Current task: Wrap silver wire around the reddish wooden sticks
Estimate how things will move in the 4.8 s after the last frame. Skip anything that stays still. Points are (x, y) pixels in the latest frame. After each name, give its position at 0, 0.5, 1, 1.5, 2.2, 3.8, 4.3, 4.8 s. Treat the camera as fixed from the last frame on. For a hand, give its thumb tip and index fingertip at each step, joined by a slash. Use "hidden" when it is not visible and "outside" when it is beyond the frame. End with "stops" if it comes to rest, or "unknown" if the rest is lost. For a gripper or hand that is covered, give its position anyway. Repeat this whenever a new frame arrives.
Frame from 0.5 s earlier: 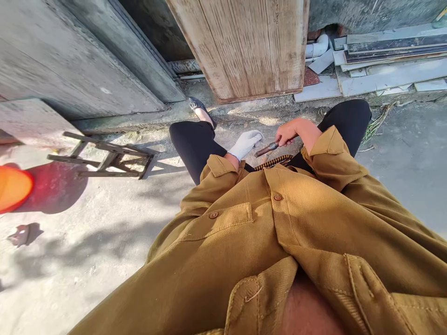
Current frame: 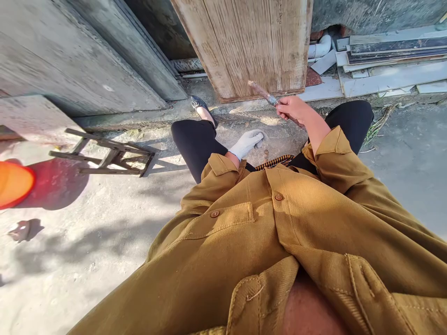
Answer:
straight reddish wooden stick with wire wrap: (273, 100) (276, 149) (266, 116) (262, 110) (276, 146) (266, 90) (264, 122) (276, 129)
curved hooked stick with wire wrap: (261, 140) (262, 145) (263, 143) (264, 142) (266, 152) hidden hidden (258, 126)
left hand: (267, 134)/(263, 140) (267, 140)/(263, 144) (264, 129)/(261, 134) (261, 127)/(260, 134) (269, 146)/(270, 147) unknown
right hand: (268, 111)/(274, 113) (281, 153)/(285, 149) (266, 127)/(273, 125) (262, 120)/(266, 120) (282, 152)/(287, 148) (266, 98)/(255, 103) (272, 128)/(263, 133) (287, 138)/(281, 142)

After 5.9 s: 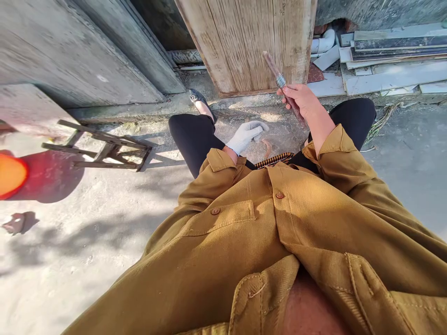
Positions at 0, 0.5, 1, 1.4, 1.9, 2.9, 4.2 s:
straight reddish wooden stick with wire wrap: (281, 82) (275, 145) (281, 93) (276, 141) (280, 87) (274, 111) (277, 143)
curved hooked stick with wire wrap: (264, 138) (262, 134) (265, 137) (259, 130) (265, 135) (263, 141) (262, 139)
left hand: (269, 126)/(266, 131) (264, 125)/(263, 128) (265, 134)/(266, 136) (258, 122)/(259, 126) (267, 132)/(266, 134) stops
right hand: (269, 87)/(274, 95) (281, 146)/(285, 145) (276, 102)/(281, 103) (280, 146)/(285, 142) (276, 99)/(279, 103) (280, 115)/(280, 117) (284, 141)/(286, 144)

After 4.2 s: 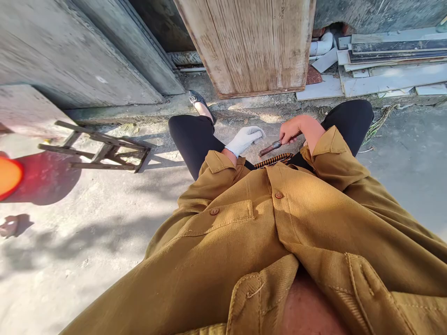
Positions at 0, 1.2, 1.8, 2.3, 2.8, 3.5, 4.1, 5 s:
straight reddish wooden stick with wire wrap: (277, 144) (270, 134) (267, 106) (252, 103) (309, 51) outside outside (256, 58)
curved hooked stick with wire wrap: (262, 140) (257, 146) (263, 142) (263, 142) (262, 128) (260, 106) (252, 90) (258, 83)
left hand: (265, 134)/(263, 138) (268, 133)/(262, 135) (270, 132)/(267, 136) (260, 143)/(261, 141) unknown
right hand: (284, 142)/(286, 145) (276, 143)/(282, 141) (264, 116)/(273, 115) (248, 108)/(254, 110) (306, 50)/(300, 58) (260, 7)/(254, 8) outside (252, 80)/(258, 71)

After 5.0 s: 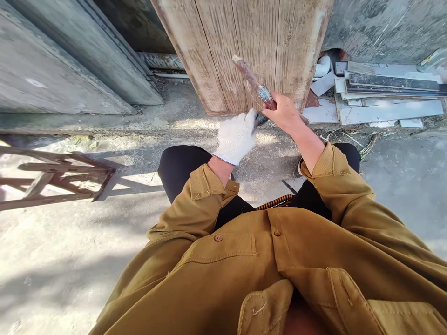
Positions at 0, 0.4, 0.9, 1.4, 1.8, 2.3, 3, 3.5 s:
straight reddish wooden stick with wire wrap: (264, 94) (267, 90) (261, 95) (267, 90) (275, 87) (300, 93) (263, 117) (271, 91)
curved hooked stick with wire wrap: (263, 118) (266, 117) (268, 122) (265, 118) (265, 118) (240, 100) (248, 125) (259, 144)
left hand: (254, 130)/(254, 115) (253, 129)/(253, 117) (255, 132)/(257, 122) (251, 129)/(256, 119) (250, 131)/(253, 120) (229, 110)/(242, 127) (262, 144)/(260, 124) (269, 132)/(271, 135)
right hand: (257, 115)/(265, 107) (263, 110)/(267, 104) (257, 114)/(261, 110) (255, 108)/(264, 107) (268, 107)/(269, 104) (256, 105)/(266, 104) (263, 136)/(265, 130) (259, 95)/(271, 105)

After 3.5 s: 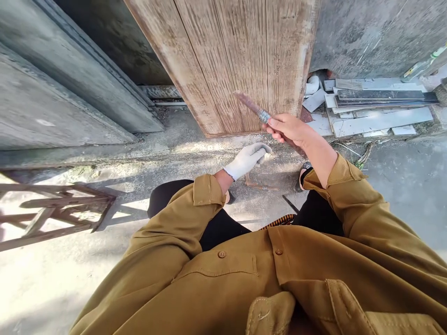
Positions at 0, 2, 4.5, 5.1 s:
straight reddish wooden stick with wire wrap: (265, 117) (263, 141) (262, 115) (265, 102)
curved hooked stick with wire wrap: (258, 165) (259, 163) hidden (259, 145)
right hand: (254, 121)/(266, 129) (258, 148)/(271, 148) (263, 122)/(261, 132) (262, 102)/(260, 116)

